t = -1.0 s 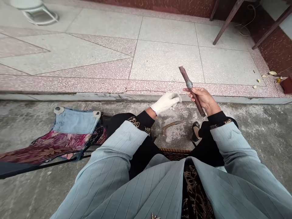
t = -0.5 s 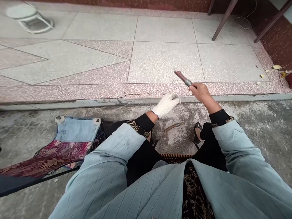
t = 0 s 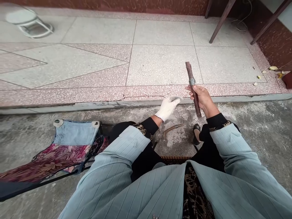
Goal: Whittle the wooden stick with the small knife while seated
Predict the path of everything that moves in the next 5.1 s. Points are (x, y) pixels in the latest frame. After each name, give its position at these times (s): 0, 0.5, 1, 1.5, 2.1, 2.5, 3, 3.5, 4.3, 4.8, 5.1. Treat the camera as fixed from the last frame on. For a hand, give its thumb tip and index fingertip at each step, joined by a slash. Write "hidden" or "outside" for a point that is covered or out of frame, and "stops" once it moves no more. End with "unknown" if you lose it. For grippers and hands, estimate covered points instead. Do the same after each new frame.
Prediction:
wooden stick wound with wire: (193, 89) (192, 89) (192, 90) (192, 88) (190, 115) (196, 88) (195, 113) (196, 90) (190, 113) (193, 92) (192, 94)
left hand: (180, 100)/(182, 100) (179, 98)/(181, 99) (178, 97)/(179, 99) (178, 100)/(180, 102) (181, 106)/(183, 107) (184, 105)/(187, 108) (180, 107)/(181, 108) (184, 103)/(185, 106) (181, 107)/(182, 108) (185, 105)/(186, 108) (183, 104)/(183, 107)
right hand: (192, 85)/(189, 87) (191, 85)/(189, 87) (191, 84)/(188, 88) (191, 90)/(191, 93) (193, 119)/(190, 120) (194, 91)/(195, 94) (191, 118)/(195, 117) (197, 91)/(197, 94) (191, 116)/(190, 115) (192, 94)/(193, 97) (193, 96)/(194, 98)

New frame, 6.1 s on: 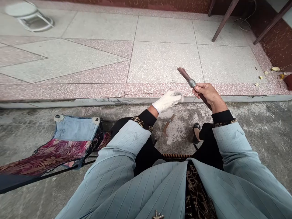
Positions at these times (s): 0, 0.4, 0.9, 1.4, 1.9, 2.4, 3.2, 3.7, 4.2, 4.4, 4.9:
wooden stick wound with wire: (195, 88) (191, 91) (192, 95) (193, 88) (192, 113) (194, 89) (196, 98) (200, 86) (189, 114) (199, 88) (194, 90)
left hand: (184, 98)/(183, 102) (182, 100)/(181, 104) (182, 100)/(181, 104) (184, 102)/(183, 105) (180, 106)/(181, 108) (182, 102)/(182, 105) (183, 103)/(183, 107) (181, 101)/(181, 106) (180, 103)/(180, 105) (182, 102)/(182, 106) (183, 105)/(183, 107)
right hand: (193, 88)/(194, 92) (191, 94)/(191, 96) (192, 97)/(190, 100) (191, 89)/(192, 93) (193, 117)/(194, 118) (193, 89)/(193, 93) (196, 99)/(191, 101) (197, 83)/(199, 88) (190, 118)/(192, 119) (197, 88)/(195, 93) (193, 92)/(195, 96)

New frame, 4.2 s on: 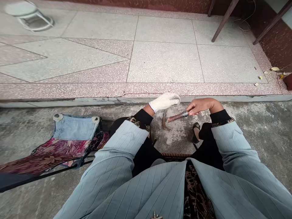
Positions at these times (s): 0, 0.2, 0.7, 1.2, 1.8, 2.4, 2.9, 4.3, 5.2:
wooden stick wound with wire: (189, 113) (198, 87) (194, 90) (191, 113) (193, 91) (191, 111) (196, 87) (193, 90) (197, 90)
left hand: (179, 102)/(179, 104) (181, 101)/(182, 105) (182, 104)/(182, 107) (182, 106)/(181, 108) (183, 103)/(183, 106) (182, 106)/(182, 107) (184, 101)/(183, 105) (185, 102)/(184, 106) (179, 93)/(183, 93)
right hand: (190, 116)/(191, 118) (197, 87)/(194, 91) (192, 91)/(194, 95) (193, 117)/(193, 118) (192, 93)/(195, 97) (192, 114)/(192, 115) (195, 86)/(196, 91) (191, 90)/(194, 94) (198, 90)/(195, 93)

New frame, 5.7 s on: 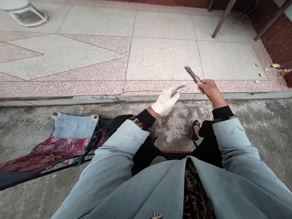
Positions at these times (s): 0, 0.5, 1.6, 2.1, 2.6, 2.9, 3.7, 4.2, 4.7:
wooden stick wound with wire: (198, 82) (193, 110) (203, 107) (194, 96) (196, 88) (204, 107) (202, 87) (193, 91) (194, 90)
left hand: (178, 94)/(186, 84) (175, 93)/(182, 84) (176, 104)/(176, 105) (182, 112)/(184, 115) (183, 113)/(183, 116) (183, 112)/(180, 117) (181, 104)/(182, 107) (178, 96)/(182, 94) (164, 86)/(169, 87)
right hand: (195, 82)/(197, 86) (195, 114)/(196, 115) (193, 112)/(196, 112) (192, 95)/(194, 98) (194, 89)/(193, 84) (197, 111)/(195, 110) (205, 89)/(196, 85) (194, 90)/(190, 89) (196, 88)/(191, 88)

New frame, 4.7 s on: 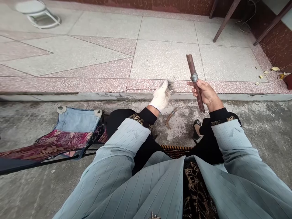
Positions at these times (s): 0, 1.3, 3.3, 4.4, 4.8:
wooden stick wound with wire: (195, 83) (212, 74) hidden hidden (194, 87)
left hand: (167, 79)/(171, 81) (152, 85)/(148, 79) (181, 110)/(181, 111) (182, 107)/(182, 109) (182, 99)/(184, 103)
right hand: (197, 80)/(192, 81) (211, 73)/(207, 71) unknown

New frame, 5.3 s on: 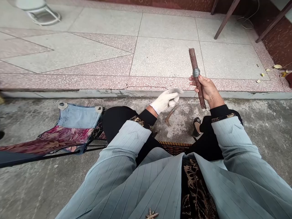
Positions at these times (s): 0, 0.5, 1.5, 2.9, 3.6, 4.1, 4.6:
wooden stick wound with wire: (197, 78) (193, 84) (197, 82) (196, 83) (189, 86) (188, 89) (197, 109)
left hand: (180, 95)/(183, 93) (180, 94)/(178, 81) (173, 94)/(179, 90) (163, 82)/(173, 84) (175, 89)/(175, 86) (179, 97)/(180, 100) (176, 101)/(177, 103)
right hand: (198, 75)/(191, 78) (193, 78)/(188, 83) (197, 75)/(191, 79) (196, 74)/(190, 79) (186, 82)/(186, 87) (185, 86)/(185, 92) (190, 105)/(193, 103)

